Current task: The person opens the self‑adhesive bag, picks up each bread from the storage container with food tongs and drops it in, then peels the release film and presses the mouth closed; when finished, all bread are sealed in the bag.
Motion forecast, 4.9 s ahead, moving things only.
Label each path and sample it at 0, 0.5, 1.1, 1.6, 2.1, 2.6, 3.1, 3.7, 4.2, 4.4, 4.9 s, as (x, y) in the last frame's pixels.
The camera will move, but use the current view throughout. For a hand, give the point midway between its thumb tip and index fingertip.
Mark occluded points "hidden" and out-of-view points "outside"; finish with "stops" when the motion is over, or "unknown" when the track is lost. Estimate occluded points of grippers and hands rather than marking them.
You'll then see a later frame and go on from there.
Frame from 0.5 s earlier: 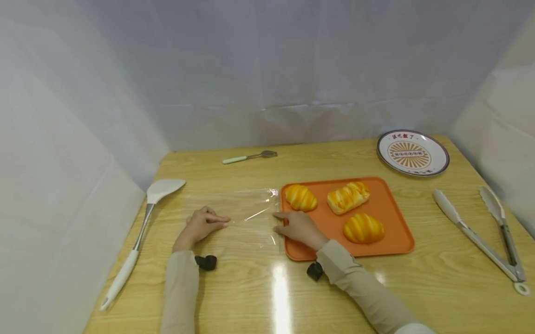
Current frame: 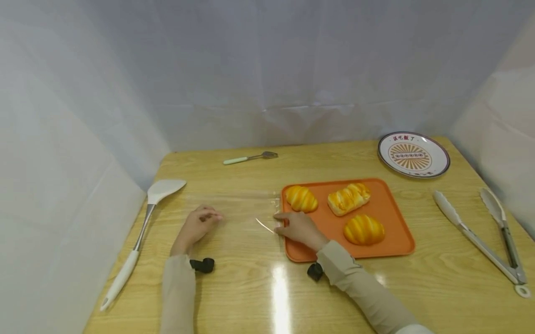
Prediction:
white-tipped metal food tongs: (490, 240) (490, 240) (490, 240) (490, 240) (490, 240) (490, 240) (491, 239) (487, 235) (439, 223) (429, 228) (422, 241)
left hand: (217, 214) (214, 207) (210, 201) (210, 204) stops
right hand: (268, 222) (267, 221) (267, 221) (269, 217) (345, 200) (464, 213) (478, 227) (468, 231) (432, 225) (423, 230) (419, 242)

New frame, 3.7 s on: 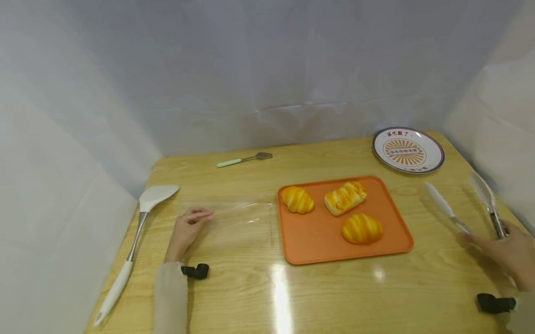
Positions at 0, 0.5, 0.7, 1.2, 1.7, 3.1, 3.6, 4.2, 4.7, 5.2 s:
white-tipped metal food tongs: (483, 229) (436, 219) (426, 225) (419, 238) (419, 232) (338, 219) (308, 219) (274, 219) (270, 218) (255, 215)
golden croissant: (362, 229) (362, 229) (362, 229) (362, 229) (362, 229) (286, 211) (261, 216) (230, 221) (227, 218) (214, 219)
right hand: (464, 226) (429, 222) (420, 226) (416, 239) (417, 230) (342, 222) unknown

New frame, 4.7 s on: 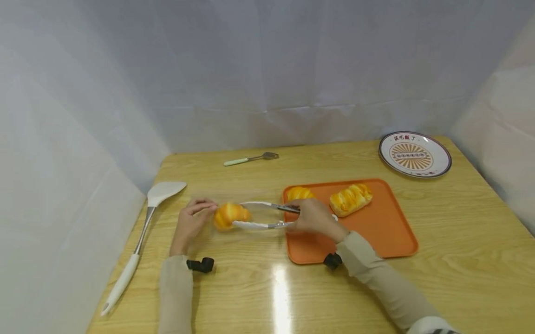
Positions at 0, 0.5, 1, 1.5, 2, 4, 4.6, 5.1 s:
white-tipped metal food tongs: (276, 216) (260, 214) (256, 215) (251, 217) (252, 217) (376, 217) (412, 216) (412, 227)
golden croissant: (232, 216) (220, 216) (217, 217) (214, 215) (215, 215) (213, 222) stops
right hand: (276, 217) (262, 215) (256, 215) (251, 217) (252, 216) (380, 221) (410, 218) (411, 230)

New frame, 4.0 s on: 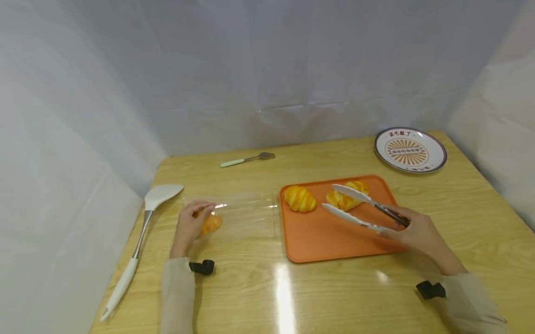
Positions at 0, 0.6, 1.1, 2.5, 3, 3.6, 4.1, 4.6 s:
white-tipped metal food tongs: (373, 214) (409, 212) (408, 223) (383, 215) (329, 211) (291, 207) (292, 206) (311, 208)
rectangular glazed bread: (347, 197) (347, 197) (339, 203) (328, 199) (276, 204) (244, 209) (247, 206) (248, 207)
right hand: (376, 217) (406, 214) (408, 226) (381, 218) (329, 212) (291, 208) (292, 207) (308, 210)

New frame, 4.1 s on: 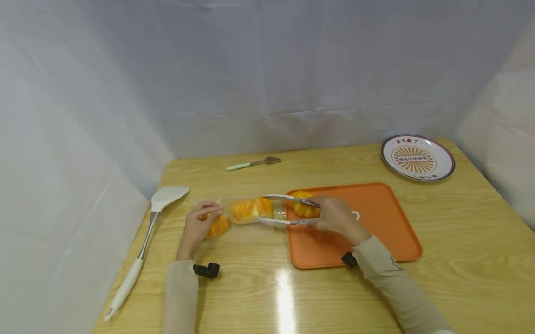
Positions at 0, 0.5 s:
white-tipped metal food tongs: (297, 211) (317, 214)
right hand: (298, 211) (313, 215)

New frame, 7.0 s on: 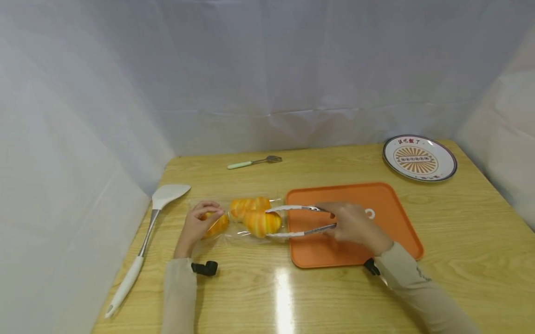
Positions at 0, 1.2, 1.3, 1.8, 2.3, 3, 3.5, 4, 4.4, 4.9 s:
white-tipped metal food tongs: (310, 221) (298, 223) (298, 222) (293, 221) (285, 223) (289, 221) (291, 224) (295, 226) (301, 223) (348, 208)
golden croissant: (262, 223) (252, 228) (252, 228) (246, 225) (240, 233) (240, 225) (243, 234) stops
right hand: (310, 218) (300, 218) (299, 219) (296, 219) (289, 219) (292, 217) (294, 217) (299, 220) (305, 217) (347, 210)

